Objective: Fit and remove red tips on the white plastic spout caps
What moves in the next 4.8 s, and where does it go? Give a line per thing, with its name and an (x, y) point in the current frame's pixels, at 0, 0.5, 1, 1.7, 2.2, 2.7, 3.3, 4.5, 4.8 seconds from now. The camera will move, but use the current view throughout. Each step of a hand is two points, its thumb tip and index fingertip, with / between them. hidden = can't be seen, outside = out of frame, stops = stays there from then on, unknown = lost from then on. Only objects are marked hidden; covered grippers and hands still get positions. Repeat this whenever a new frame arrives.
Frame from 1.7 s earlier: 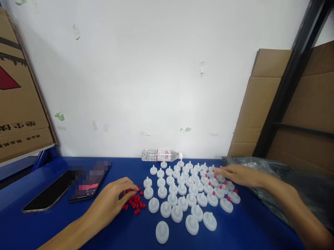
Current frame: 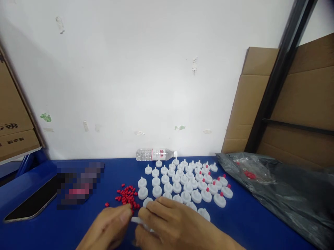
white plastic spout cap: (143, 224) (213, 158) (214, 172) hidden hidden hidden hidden hidden hidden
white plastic spout cap: hidden hidden hidden (205, 161) (167, 194) (145, 236) (206, 165) hidden hidden
white plastic spout cap: hidden hidden hidden hidden hidden (208, 178) (208, 178) (208, 175) (206, 153)
small red tip: hidden hidden hidden (202, 158) (156, 190) hidden hidden hidden hidden
left hand: (123, 207)/(116, 229) (124, 187)/(114, 207) (134, 195)/(134, 200) (132, 194)/(136, 192) (127, 198)/(126, 214) unknown
right hand: (136, 231)/(144, 232) (213, 157)/(209, 161) (211, 165)/(212, 171) (199, 159)/(203, 158) (164, 202)/(158, 201) (143, 236)/(146, 249) (203, 159)/(205, 164) (211, 169)/(211, 172) (203, 153)/(202, 152)

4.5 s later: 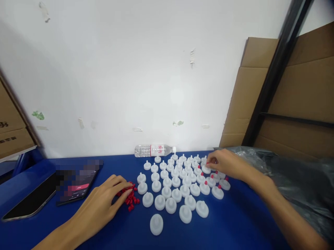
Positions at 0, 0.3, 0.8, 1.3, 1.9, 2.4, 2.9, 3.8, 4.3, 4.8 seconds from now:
white plastic spout cap: (207, 169) (205, 147) (152, 223) (145, 215) (206, 165) hidden hidden hidden hidden hidden
white plastic spout cap: hidden hidden (198, 171) (198, 171) (198, 171) (198, 171) (196, 167) (150, 228) (196, 163) (197, 166)
small red tip: hidden (202, 145) (137, 232) hidden hidden hidden hidden hidden hidden hidden
left hand: (131, 189)/(135, 188) (126, 186)/(124, 198) (139, 234)/(135, 238) (129, 216)/(124, 234) (130, 187)/(130, 194) (128, 187)/(133, 184) (128, 185)/(132, 183) unknown
right hand: (210, 163)/(210, 166) (202, 147)/(201, 146) (144, 224)/(144, 225) (151, 213)/(149, 213) (205, 161)/(207, 164) (200, 160)/(204, 164) (193, 161)/(203, 172) (142, 236)/(145, 240) (190, 158)/(192, 160) (190, 161)/(203, 173)

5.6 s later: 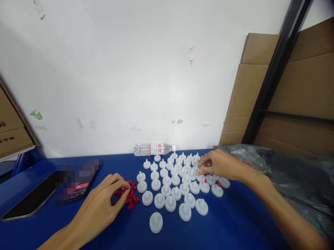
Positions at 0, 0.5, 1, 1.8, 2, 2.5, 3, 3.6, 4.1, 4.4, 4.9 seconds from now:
white plastic spout cap: (200, 174) (194, 161) (153, 218) (189, 161) (201, 161) (201, 177) hidden hidden (199, 178) stops
white plastic spout cap: (205, 187) (205, 187) (205, 187) (205, 187) (205, 187) (205, 187) (205, 188) (195, 180) (149, 220) (143, 218) (137, 213)
small red tip: (206, 181) (206, 181) (206, 181) (206, 181) (206, 181) (206, 181) (207, 182) (184, 201) (151, 229) (143, 228) (130, 227)
left hand: (130, 189)/(129, 193) (128, 188)/(132, 191) (138, 219)/(143, 218) (129, 187)/(131, 199) (128, 184)/(136, 180) (129, 184)/(133, 180) (129, 186)/(134, 177) (129, 187)/(135, 184) (137, 229)/(148, 219) (129, 233)/(142, 221) (130, 223)/(134, 223)
right hand: (197, 171)/(202, 171) (187, 160)/(191, 159) (151, 214)/(140, 211) (186, 161)/(183, 161) (195, 159)/(197, 161) (199, 172)/(201, 176) (205, 185)/(202, 182) (190, 169)/(197, 184) (139, 241)/(156, 241) (138, 242)/(139, 245) outside/(136, 199)

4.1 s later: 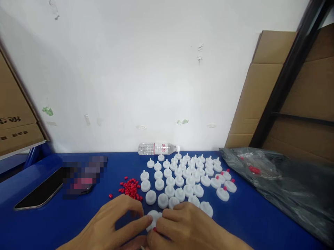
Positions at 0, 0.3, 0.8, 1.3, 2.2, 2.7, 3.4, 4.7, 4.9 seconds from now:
white plastic spout cap: (153, 220) (147, 217) (141, 212) (141, 232) (146, 210) (211, 156) (215, 183) hidden hidden
white plastic spout cap: (223, 194) (223, 194) (223, 194) (223, 194) (223, 194) (223, 194) (223, 194) (158, 223) (154, 228)
small red tip: (155, 229) (147, 228) (134, 225) hidden hidden hidden hidden hidden hidden
small red tip: (225, 188) (225, 188) (225, 188) (225, 188) (225, 188) (225, 188) (225, 188) (148, 231) hidden
left hand: (141, 228)/(152, 219) (133, 231)/(146, 221) (133, 221)/(138, 221) unknown
right hand: (144, 241)/(160, 242) (142, 242)/(143, 245) outside/(140, 197) (141, 233)/(134, 208) (160, 217)/(149, 203) (205, 153)/(206, 151) (214, 181)/(218, 184) (155, 216)/(136, 201) (145, 229)/(127, 214)

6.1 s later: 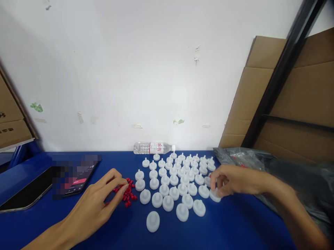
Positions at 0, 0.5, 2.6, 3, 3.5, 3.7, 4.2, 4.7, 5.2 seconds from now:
white plastic spout cap: hidden (222, 184) (209, 150) (230, 184) (222, 190) stops
white plastic spout cap: (219, 175) (219, 175) (219, 175) (219, 175) (219, 175) (219, 175) (208, 155) (149, 215) (148, 211)
small red tip: (221, 170) (221, 170) (221, 170) (221, 170) hidden hidden hidden (140, 211) hidden
left hand: (125, 186)/(129, 190) (127, 187)/(133, 184) (125, 210)/(119, 223) (127, 183)/(130, 182) (125, 183)/(133, 174) (124, 184)/(133, 173) (124, 188)/(133, 180) (136, 218)/(139, 207) (125, 207)/(128, 217)
right hand: (220, 197)/(217, 195) (224, 187)/(222, 181) (203, 151)/(203, 148) (227, 184)/(226, 183) (217, 169)/(216, 174) (214, 170)/(216, 178) (201, 158)/(202, 153) (152, 220)/(148, 223) (155, 214)/(150, 215)

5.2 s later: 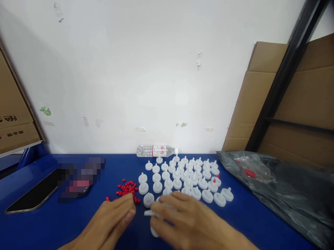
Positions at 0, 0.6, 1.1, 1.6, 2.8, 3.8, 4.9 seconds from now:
white plastic spout cap: (154, 215) hidden hidden hidden (222, 180) hidden hidden
left hand: (130, 210)/(132, 221) (133, 189)/(133, 196) (130, 187)/(134, 186) (127, 186)/(133, 183) (118, 212)/(130, 205) (132, 188)/(136, 190) (128, 187)/(131, 187)

